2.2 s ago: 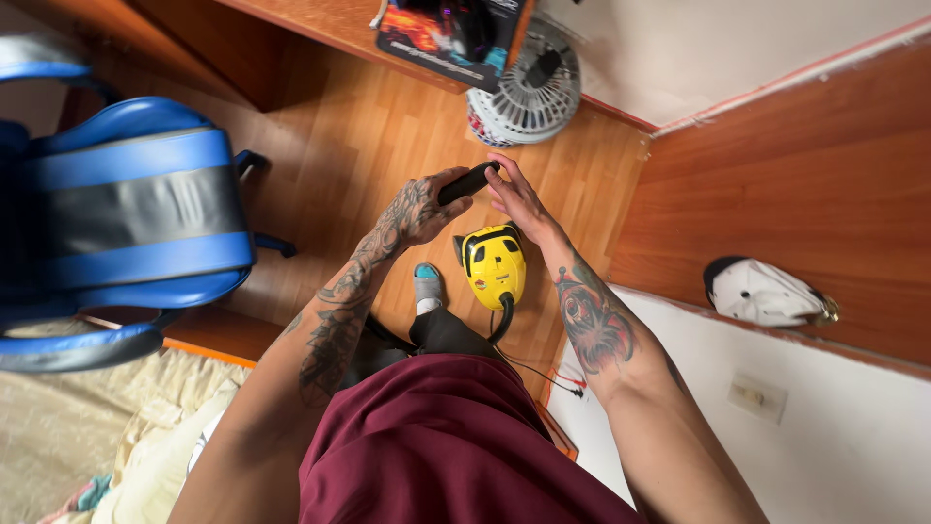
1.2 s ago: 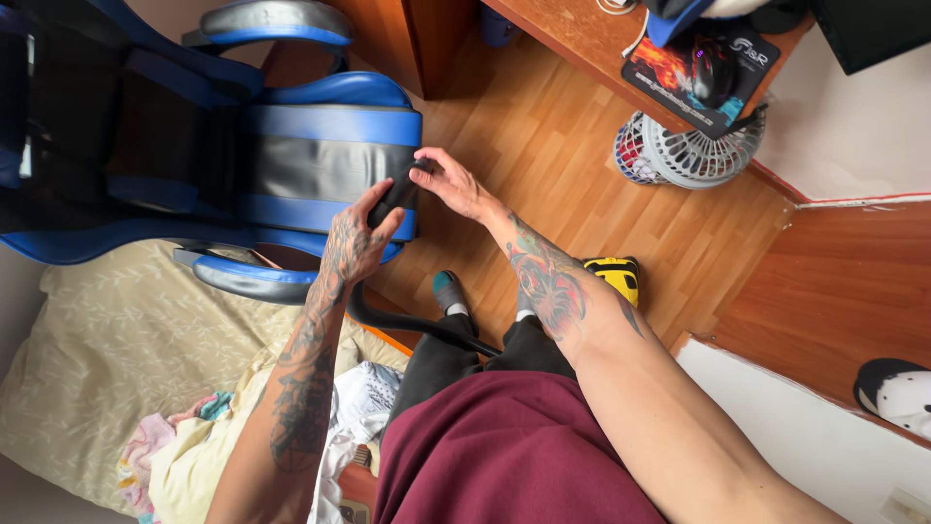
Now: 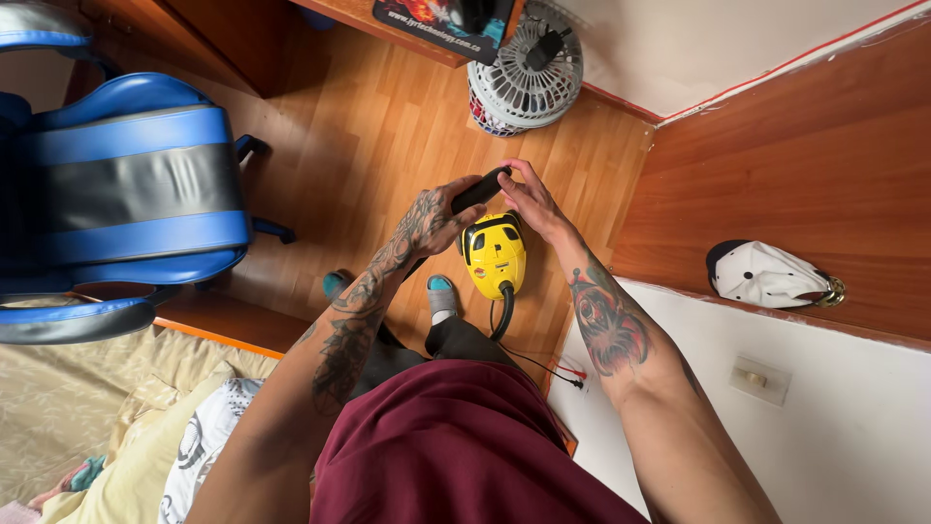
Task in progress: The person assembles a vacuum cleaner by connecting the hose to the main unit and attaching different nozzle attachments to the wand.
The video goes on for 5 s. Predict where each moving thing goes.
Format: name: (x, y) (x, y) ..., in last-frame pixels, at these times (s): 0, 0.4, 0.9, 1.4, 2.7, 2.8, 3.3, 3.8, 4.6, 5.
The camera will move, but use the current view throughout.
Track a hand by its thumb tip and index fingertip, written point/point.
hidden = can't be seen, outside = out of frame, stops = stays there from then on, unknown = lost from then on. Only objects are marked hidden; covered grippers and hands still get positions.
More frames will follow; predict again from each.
black vacuum hose with wand: (479, 191) (447, 196) (328, 204) (232, 243) (488, 171) (474, 184) (359, 307) (324, 363) (505, 145) (532, 176)
left hand: (482, 211)/(476, 180) (451, 215)/(442, 181) (322, 229)/(313, 197) (224, 264)/(208, 236) (501, 192)/(485, 161) (488, 205)/(471, 175) (372, 331)/(346, 311) (333, 382)/(301, 364) (520, 164)/(499, 135) (540, 202)/(532, 163)
right hand: (502, 176)/(500, 165) (470, 181)/(474, 169) (351, 182)/(359, 166) (248, 219)/(257, 198) (509, 150)/(502, 134) (493, 162)/(486, 145) (367, 276)/(357, 253) (317, 327)/(313, 307) (517, 113)/(511, 104) (547, 152)/(546, 129)

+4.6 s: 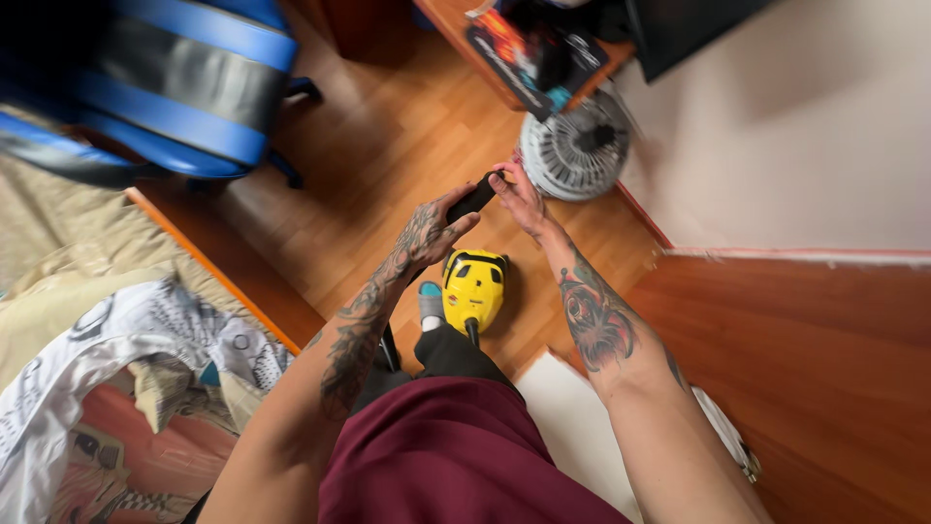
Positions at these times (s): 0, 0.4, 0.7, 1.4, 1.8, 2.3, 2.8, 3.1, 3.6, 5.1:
black vacuum hose with wand: (473, 199) (484, 238) (469, 232) (439, 180) (454, 157) (442, 139) (469, 169) (451, 147) (417, 95) (358, 42)
left hand: (473, 219)/(470, 188) (478, 260)/(487, 225) (454, 257)/(463, 219) (363, 182)/(357, 149) (308, 160)/(306, 136) (306, 147)/(306, 127) (310, 155)/(311, 136) (309, 155)/(310, 138) (281, 148)/(281, 130) (275, 48)/(271, 30)
right hand: (495, 180)/(496, 171) (507, 225)/(517, 207) (484, 221)/(501, 205) (440, 157)/(446, 166) (440, 150)/(454, 147) (427, 140)/(442, 138) (453, 176)/(468, 172) (436, 151)/(450, 146) (404, 102)/(418, 98) (341, 51)/(356, 54)

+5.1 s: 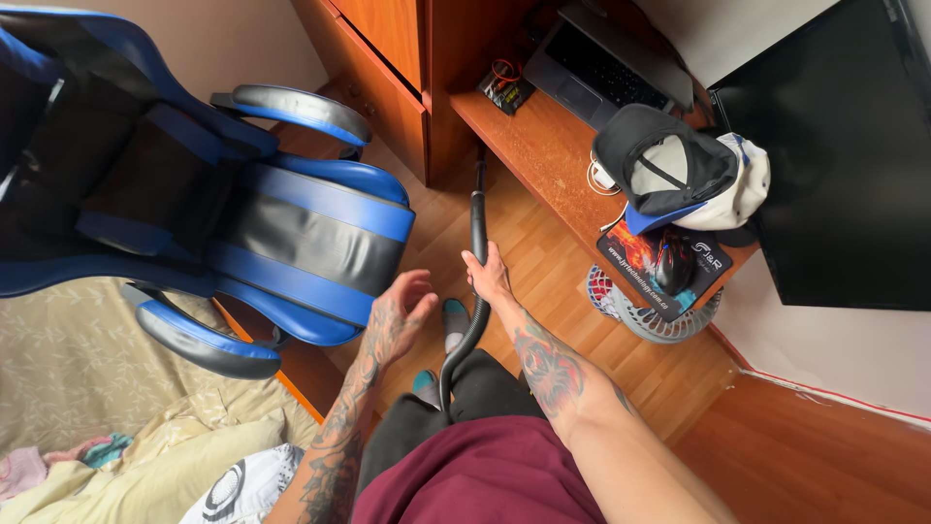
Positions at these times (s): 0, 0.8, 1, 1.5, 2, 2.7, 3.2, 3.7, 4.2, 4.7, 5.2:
black vacuum hose with wand: (479, 240) (412, 226) (407, 225) (472, 196) (464, 183) (480, 166) (486, 196) (465, 226) (465, 263) (533, 297) (622, 371)
left hand: (434, 298)/(425, 274) (382, 277)/(371, 258) (361, 285)/(352, 267) (351, 287)/(345, 266) (355, 275)/(350, 259) (364, 249)/(358, 229) (370, 262)/(367, 239) (374, 285)/(374, 260) (483, 288)/(457, 244) (533, 331)/(523, 297) (637, 420)/(620, 389)
right hand: (463, 251)/(474, 248) (405, 246)/(422, 232) (401, 244)/(418, 230) (457, 203)/(464, 209) (449, 189)/(460, 188) (466, 170)/(473, 178) (471, 152)/(471, 171) (444, 183)/(452, 199) (464, 235)/(454, 239) (557, 307)/(569, 268) (620, 369)/(633, 351)

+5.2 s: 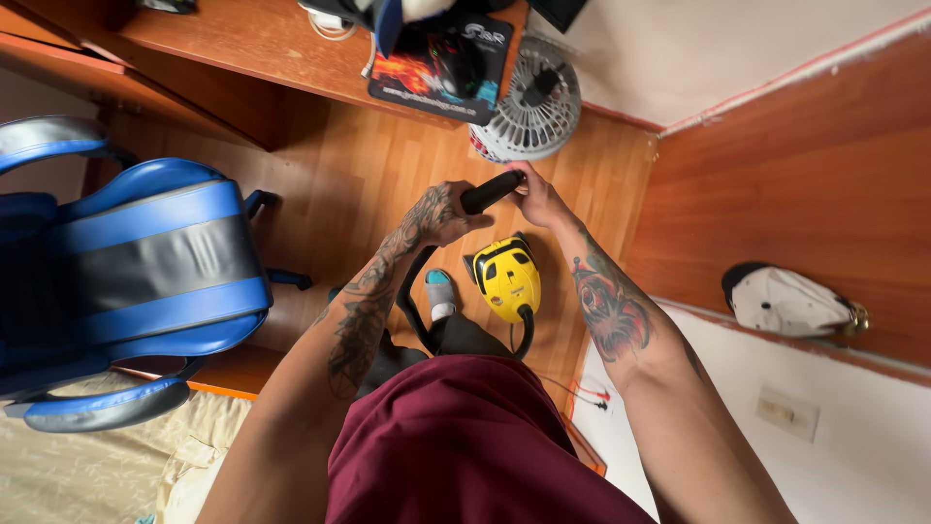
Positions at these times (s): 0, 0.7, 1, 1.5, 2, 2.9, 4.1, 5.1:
black vacuum hose with wand: (487, 192) (344, 185) (218, 213) (214, 238) (418, 190) (445, 189) (288, 259) (581, 203)
left hand: (490, 225)/(474, 207) (333, 205)/(325, 190) (196, 236)/(200, 227) (184, 258)/(192, 249) (410, 201)/(404, 201) (444, 198)/(432, 193) (263, 280)/(268, 276) (577, 239)/(572, 203)
right hand: (505, 193)/(508, 169) (384, 169)/(388, 157) (259, 186)/(269, 166) (250, 208)/(262, 190) (449, 174)/(449, 162) (474, 180)/(477, 171) (323, 234)/(332, 220) (567, 206)/(554, 208)

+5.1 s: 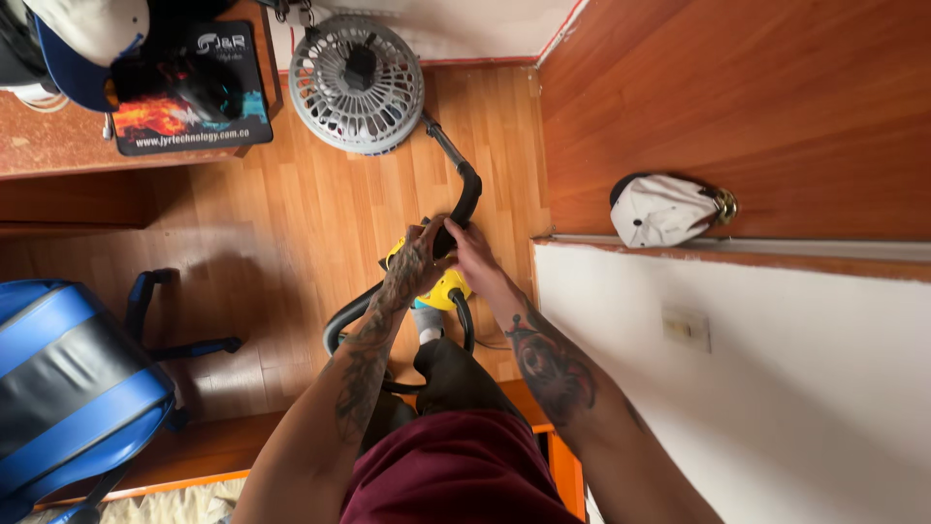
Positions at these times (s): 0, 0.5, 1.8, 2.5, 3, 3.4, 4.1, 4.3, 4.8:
black vacuum hose with wand: (460, 213) (460, 187) (553, 168) (562, 161) (594, 157) (597, 166) (517, 188) (441, 211) (258, 276)
left hand: (457, 255)/(444, 217) (388, 269)/(374, 244) (410, 269)/(400, 244) (414, 269)/(405, 247) (412, 277)/(405, 253) (401, 271)/(391, 247) (366, 258)/(359, 234) (324, 267)/(320, 242) (207, 316)/(208, 294)
right hand: (449, 219)/(444, 220) (444, 198)/(456, 194) (537, 185)/(553, 179) (548, 179)/(564, 172) (581, 152)/(595, 147) (579, 154)/(587, 161) (494, 178)/(500, 182) (413, 203)/(423, 205) (217, 267)/(237, 259)

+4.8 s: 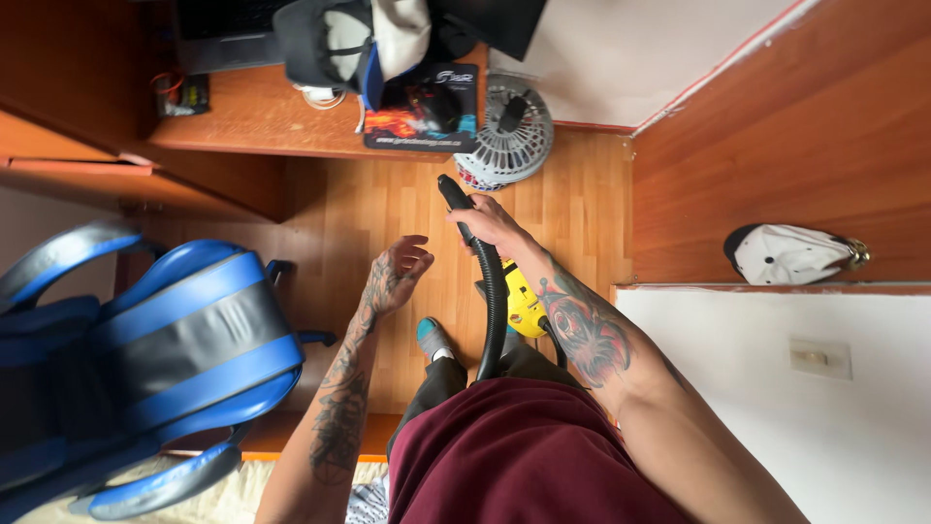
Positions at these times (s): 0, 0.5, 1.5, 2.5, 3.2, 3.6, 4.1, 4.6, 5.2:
black vacuum hose with wand: (473, 230) (482, 223) (545, 223) (345, 272) (338, 277) (455, 205) (518, 187) (410, 286) (330, 458)
left hand: (429, 257)/(424, 240) (499, 301)/(483, 281) (486, 287)/(480, 284) (347, 299)/(324, 279) (343, 294)/(327, 286) (467, 220)/(447, 216) (538, 202)/(510, 195) (423, 301)/(399, 297) (339, 481)/(326, 480)
right hand: (447, 216)/(454, 214) (464, 192)/(470, 198) (533, 199)/(532, 208) (362, 252)/(370, 225) (353, 252)/(356, 225) (473, 185)/(472, 164) (539, 168)/(530, 150) (420, 258)/(414, 231) (328, 432)/(320, 398)

